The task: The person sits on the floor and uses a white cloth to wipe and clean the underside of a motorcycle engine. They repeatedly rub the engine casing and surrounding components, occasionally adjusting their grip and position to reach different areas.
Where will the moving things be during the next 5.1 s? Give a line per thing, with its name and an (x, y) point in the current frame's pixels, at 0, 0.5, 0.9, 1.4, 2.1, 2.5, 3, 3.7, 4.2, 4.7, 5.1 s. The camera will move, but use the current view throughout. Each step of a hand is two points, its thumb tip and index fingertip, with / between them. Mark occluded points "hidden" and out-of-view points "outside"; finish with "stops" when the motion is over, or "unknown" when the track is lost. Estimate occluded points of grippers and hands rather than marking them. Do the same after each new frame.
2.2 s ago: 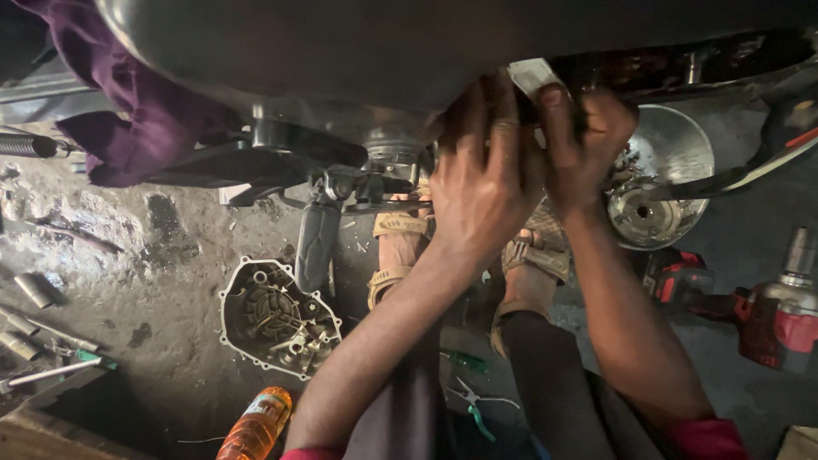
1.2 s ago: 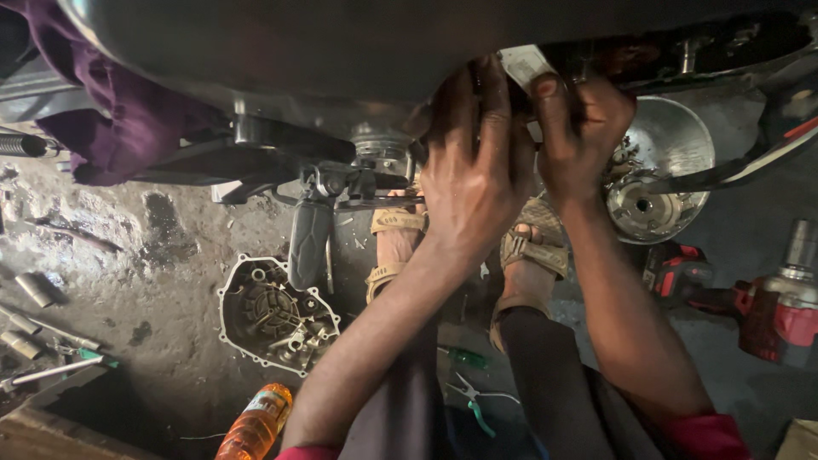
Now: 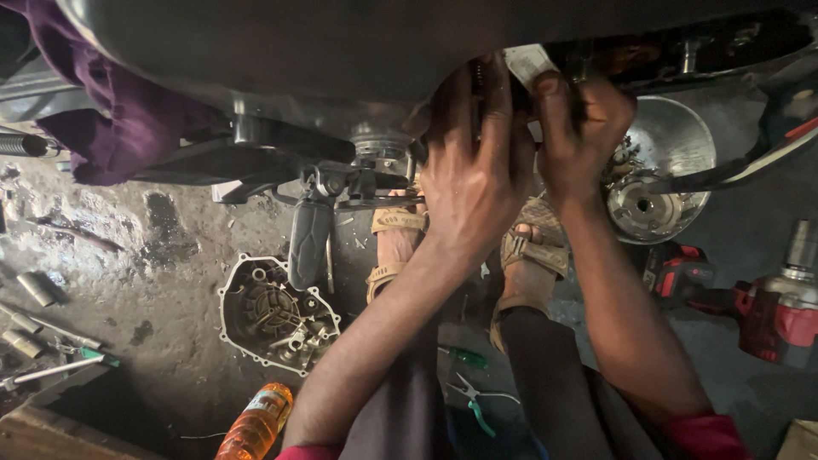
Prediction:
white-handled utility knife: (530, 64) (533, 61) (528, 62) (533, 62) (515, 67) (522, 63) (512, 64) (511, 63) (517, 63) (513, 63) (518, 58)
left hand: (517, 129)/(495, 72) (517, 126)/(498, 66) (517, 131)/(494, 72) (518, 126)/(499, 69) (512, 117)/(479, 66) (510, 117)/(487, 61) (512, 115)/(476, 65) (508, 116)/(477, 64) (505, 122)/(479, 65) (505, 118)/(475, 65) (503, 115)/(481, 60)
right hand: (551, 85)/(553, 98) (555, 79)/(559, 100) (549, 81)/(561, 100) (553, 81)/(554, 103) (539, 82)/(544, 115) (548, 90)/(575, 94) (536, 78)/(545, 112) (534, 79)/(542, 116) (541, 86)/(559, 106) (535, 80)/(546, 118) (540, 81)/(556, 109)

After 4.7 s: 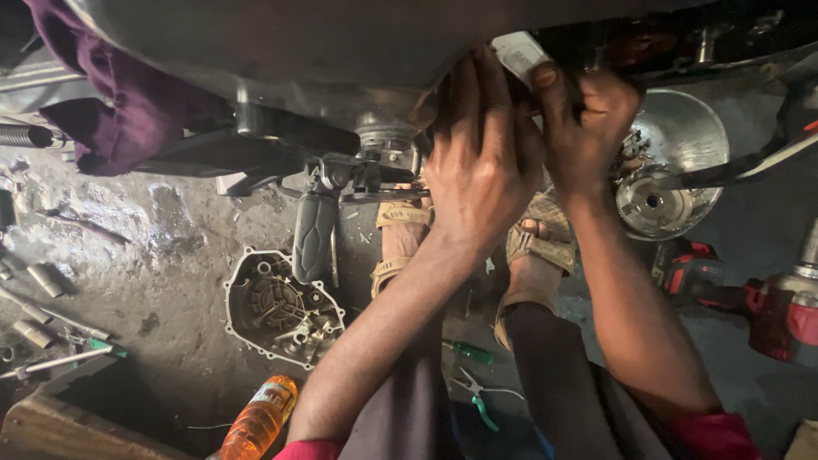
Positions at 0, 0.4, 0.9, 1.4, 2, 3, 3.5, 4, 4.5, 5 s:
white-handled utility knife: (521, 55) (527, 49) (518, 60) (520, 61) (512, 66) (509, 58) (515, 61) (545, 148) (580, 405) outside
left hand: (513, 111)/(483, 56) (511, 108)/(489, 51) (510, 110)/(485, 56) (506, 117)/(486, 56) (503, 118)/(476, 58) (500, 120)/(478, 55) (506, 118)/(482, 56) (502, 206)/(500, 144) (470, 454)/(458, 375) outside
right hand: (544, 72)/(555, 111) (549, 73)/(565, 102) (541, 78)/(581, 68) (544, 79)/(561, 91) (534, 79)/(578, 69) (533, 79)/(572, 73) (541, 81)/(559, 88) (562, 167)/(573, 181) (603, 404)/(615, 365) outside

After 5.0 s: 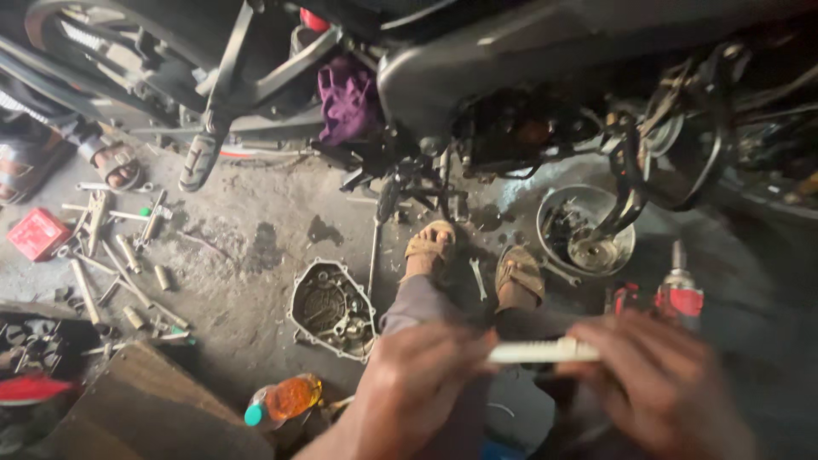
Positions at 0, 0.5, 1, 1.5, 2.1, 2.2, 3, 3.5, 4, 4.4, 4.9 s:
white-handled utility knife: (543, 351) (704, 334) outside outside outside outside (756, 327) (777, 356) (767, 347) (697, 357) (543, 212)
left hand: (477, 364)/(475, 348) (316, 341)/(324, 336) (437, 323)/(430, 335) (450, 317)/(443, 323) (459, 303)/(446, 314) (453, 309)/(450, 313) (445, 310)/(451, 313) (445, 315)/(442, 312) (409, 314)/(404, 304) (381, 269)/(375, 257) (477, 182)/(475, 179)
right hand: (566, 365)/(575, 328) (702, 339)/(698, 334) outside/(798, 377) outside outside/(807, 387) (814, 373)/(810, 388) (751, 330)/(739, 334) (762, 354)/(754, 336) (759, 349)/(757, 335) (704, 371)/(691, 339) (558, 223)/(552, 216)

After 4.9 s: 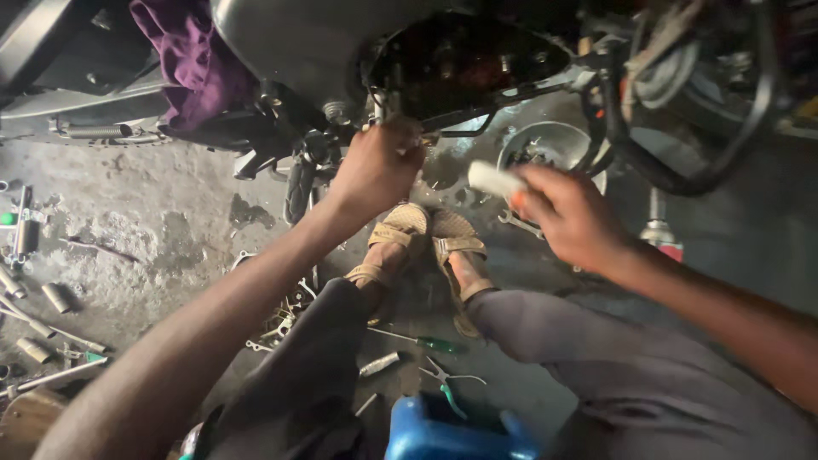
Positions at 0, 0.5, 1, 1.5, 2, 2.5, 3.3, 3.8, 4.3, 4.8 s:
white-handled utility knife: (498, 181) (482, 72) (478, 74) (476, 72) (465, 114) (451, 89) (451, 93) stops
left hand: (414, 148)/(411, 143) (438, 73)/(438, 63) (442, 67)/(450, 76) (436, 59)/(453, 65) (434, 78)/(438, 77) (426, 83)/(428, 84) (435, 101)/(425, 82) (433, 108)/(421, 85) (432, 114)/(424, 84) (436, 119)/(422, 80)
right hand: (518, 195)/(510, 186) (493, 87)/(501, 92) (490, 83)/(502, 93) (490, 79)/(506, 100) (463, 135)/(468, 127) (457, 108)/(457, 109) (452, 95)/(447, 112) (452, 100)/(447, 105) (455, 99)/(447, 120) (452, 99)/(447, 114)

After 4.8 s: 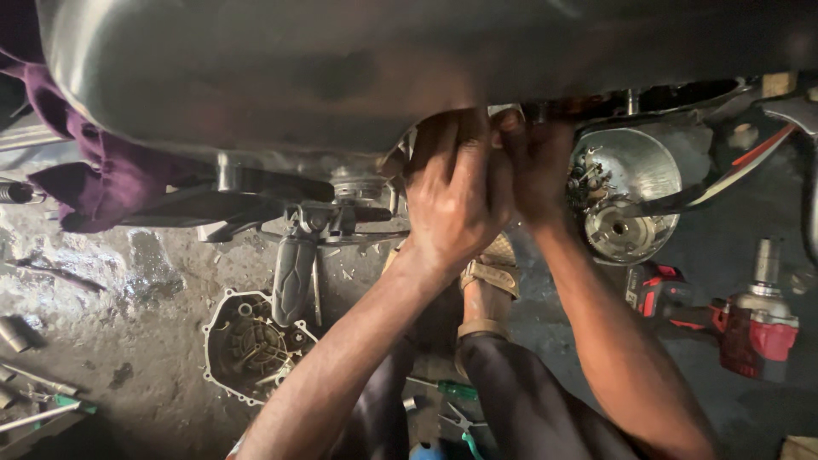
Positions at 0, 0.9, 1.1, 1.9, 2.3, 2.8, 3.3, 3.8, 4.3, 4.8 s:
left hand: (490, 154)/(476, 103) (483, 155)/(479, 106) (483, 149)/(481, 102) (493, 147)/(488, 103) (491, 147)/(484, 103) (491, 144)/(484, 102) (496, 144)/(491, 105) (495, 141)/(492, 107) (494, 147)/(492, 112) (497, 150)/(486, 102)
right hand: (505, 112)/(495, 130) (512, 112)/(500, 132) (509, 110)/(498, 129) (510, 113)/(497, 138) (508, 115)/(493, 144) (507, 118)/(494, 148) (506, 120)/(493, 149) (504, 123)/(492, 151) (508, 120)/(489, 147) (510, 121)/(506, 151)

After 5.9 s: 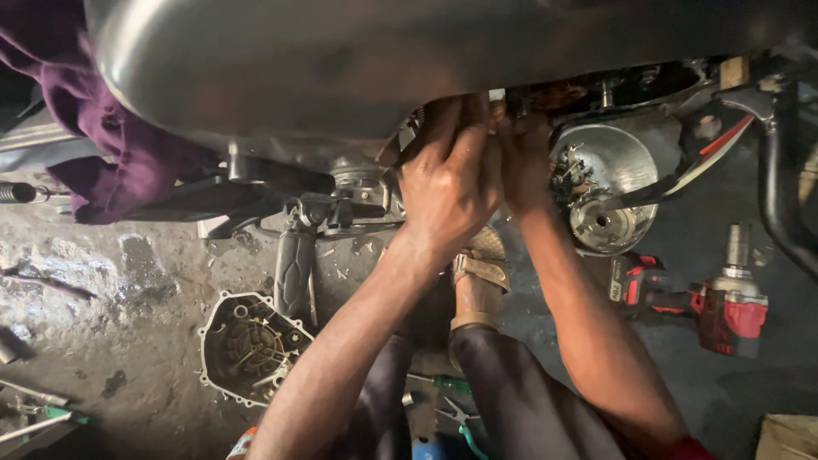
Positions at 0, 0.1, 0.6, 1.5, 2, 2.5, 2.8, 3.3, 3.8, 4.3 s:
white-handled utility knife: (497, 96) (499, 95) (501, 106) (489, 107) (487, 110) (493, 113) (490, 106) stops
left hand: (485, 139)/(484, 96) (490, 136)/(491, 98) (498, 142)/(482, 99) (490, 134)/(473, 95) stops
right hand: (499, 102)/(504, 105) (497, 103)/(493, 107) (500, 107)/(499, 127) (506, 107)/(493, 141) (487, 140)/(497, 130) (490, 132)/(494, 159) (490, 120)/(488, 150) (494, 112)/(492, 134) (494, 116)/(495, 135) (494, 110)/(487, 117)

